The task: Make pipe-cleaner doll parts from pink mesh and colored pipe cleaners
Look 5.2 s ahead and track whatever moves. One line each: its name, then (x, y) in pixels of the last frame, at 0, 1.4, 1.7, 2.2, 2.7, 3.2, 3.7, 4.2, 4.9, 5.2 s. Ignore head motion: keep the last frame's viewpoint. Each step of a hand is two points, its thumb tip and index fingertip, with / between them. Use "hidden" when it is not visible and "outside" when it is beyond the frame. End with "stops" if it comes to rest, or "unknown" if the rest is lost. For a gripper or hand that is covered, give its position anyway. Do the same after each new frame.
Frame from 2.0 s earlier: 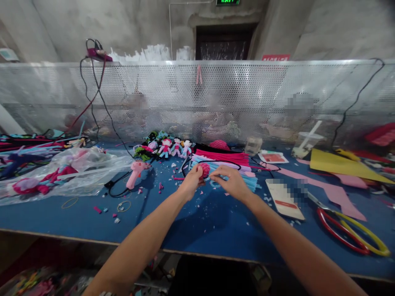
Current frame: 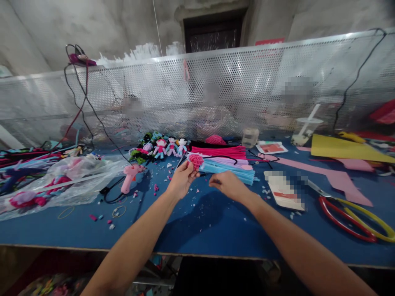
pink mesh piece: (195, 161) (202, 169) (204, 170) (199, 169) (210, 176) (212, 171) (207, 167) (204, 168) (200, 169) (203, 173)
left hand: (197, 162)/(194, 168) (202, 172)/(199, 175) (205, 174)/(202, 169) (202, 173)/(199, 165) (207, 177)/(206, 177) (205, 174)/(202, 174) (204, 172)/(203, 165) (206, 174)/(206, 163) (203, 173)/(204, 164) (205, 180)/(206, 168)
right hand: (212, 181)/(210, 183) (208, 179)/(205, 181) (209, 180)/(206, 184) (206, 183)/(203, 184) (216, 168)/(214, 172) (210, 169)/(208, 167) (212, 169)/(211, 176) (209, 170)/(211, 181) (211, 174)/(212, 183) (210, 177)/(212, 184)

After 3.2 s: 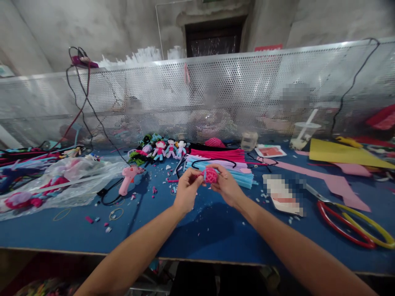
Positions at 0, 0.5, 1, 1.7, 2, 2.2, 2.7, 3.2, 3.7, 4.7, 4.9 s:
pink mesh piece: (210, 174) (206, 170) (203, 170) (199, 172) (202, 176) (202, 180) (200, 178) (205, 177) (205, 180) (202, 172) (203, 174)
left hand: (204, 177)/(201, 177) (203, 175)/(202, 168) (205, 177)/(205, 166) (202, 176)/(203, 167) (203, 183)/(205, 171) (205, 185)/(208, 179) (208, 182)/(208, 176) (211, 185)/(211, 174) (207, 176)/(208, 171) (201, 172)/(199, 166) (202, 175)/(200, 168)
right hand: (209, 172)/(207, 170) (210, 172)/(210, 179) (208, 173)/(210, 184) (210, 177)/(210, 186) (208, 180)/(211, 187) (207, 179)/(210, 187) (209, 178)/(205, 178) (209, 177)/(205, 168) (208, 175)/(205, 170) (210, 173)/(209, 172) (212, 172)/(211, 175)

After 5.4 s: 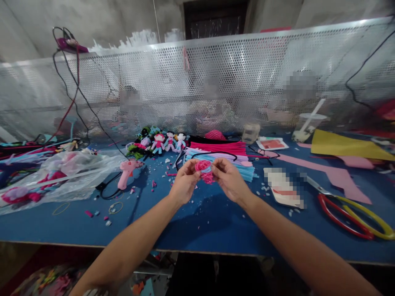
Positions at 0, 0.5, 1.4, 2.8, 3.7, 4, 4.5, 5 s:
light blue pipe cleaner: (207, 169) (208, 174) (201, 166) hidden (212, 199) stops
left hand: (204, 174)/(201, 165) (205, 175)/(204, 166) (205, 171)/(201, 157) (200, 169)/(201, 164) (194, 161)/(192, 164) (204, 170)/(203, 161) (204, 168)/(199, 157) (203, 173)/(207, 168)
right hand: (211, 167)/(213, 166) (211, 170)/(206, 166) (212, 165)/(208, 159) (219, 162)/(224, 166) (208, 170)/(209, 160) (210, 167)/(209, 160) (210, 168)/(210, 162) (212, 170)/(210, 165)

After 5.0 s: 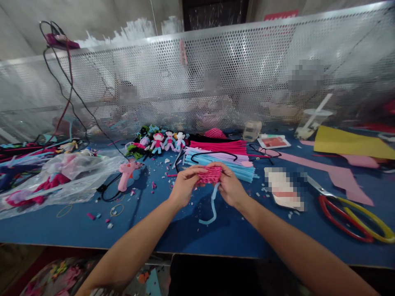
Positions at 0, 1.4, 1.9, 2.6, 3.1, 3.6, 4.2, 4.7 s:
pink mesh piece: (209, 175) (201, 172) (205, 173) (204, 170) (205, 172) (201, 169) (198, 169) (195, 168)
left hand: (202, 176)/(206, 171) (200, 173)/(199, 169) (202, 179)/(207, 166) (202, 173)/(199, 164) (208, 173)/(208, 172) (203, 170)/(204, 168) (201, 169)/(204, 170) (198, 167)/(201, 174)
right hand: (212, 173)/(210, 168) (206, 172)/(211, 170) (205, 175)/(207, 175) (207, 169)/(209, 169) (208, 170)/(211, 170) (207, 173)/(206, 170) (205, 179)/(202, 176) (203, 185)/(199, 181)

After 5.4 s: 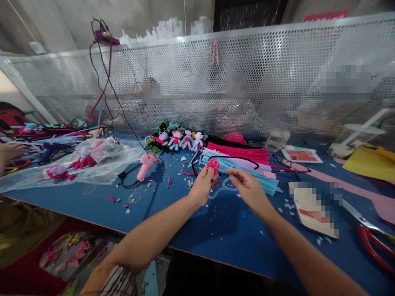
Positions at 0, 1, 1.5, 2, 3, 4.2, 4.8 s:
pink mesh piece: (213, 166) (218, 169) (240, 193) (227, 174) (221, 167) (232, 172) (228, 171)
light blue pipe cleaner: (225, 185) (254, 178) (240, 186) (229, 171) (226, 177) (236, 167) (232, 173)
left hand: (215, 164)/(213, 174) (221, 172)/(221, 175) (231, 195)/(237, 193) (223, 173)/(224, 181) (214, 172)/(216, 172) (229, 179)/(227, 170) (229, 178)/(227, 167)
right hand: (232, 176)/(226, 172) (235, 176)/(231, 178) (234, 178)/(232, 180) (228, 178)/(221, 176) (223, 183)/(222, 192) (231, 175)/(226, 170) (230, 174)/(228, 180)

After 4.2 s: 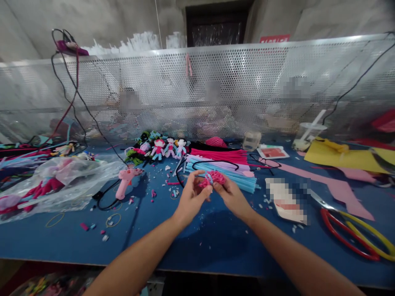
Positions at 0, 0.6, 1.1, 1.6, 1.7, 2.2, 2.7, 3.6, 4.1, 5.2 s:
pink mesh piece: (214, 178) (210, 178) (205, 176) (211, 186) (213, 183) (205, 178) (213, 180) (214, 178) (209, 187) (215, 181)
light blue pipe cleaner: (209, 178) (207, 182) (204, 181) (212, 191) (215, 189) (204, 181) (209, 184) (215, 179) (210, 189) (207, 183)
left hand: (210, 185)/(209, 177) (211, 185)/(209, 174) (205, 180)/(202, 178) (209, 191)/(209, 186) (211, 189)/(209, 184) (206, 181)/(202, 182) (212, 188)/(210, 184) (212, 191)/(215, 193) (204, 183)/(208, 185) (207, 188)/(213, 181)
right hand: (213, 182)/(208, 177) (212, 180)/(211, 186) (214, 190)/(209, 194) (220, 185)/(215, 188) (227, 177)/(220, 179) (213, 183)/(210, 186) (211, 184)/(214, 174) (218, 175)/(219, 172) (210, 185)/(210, 182) (210, 183)/(211, 176)

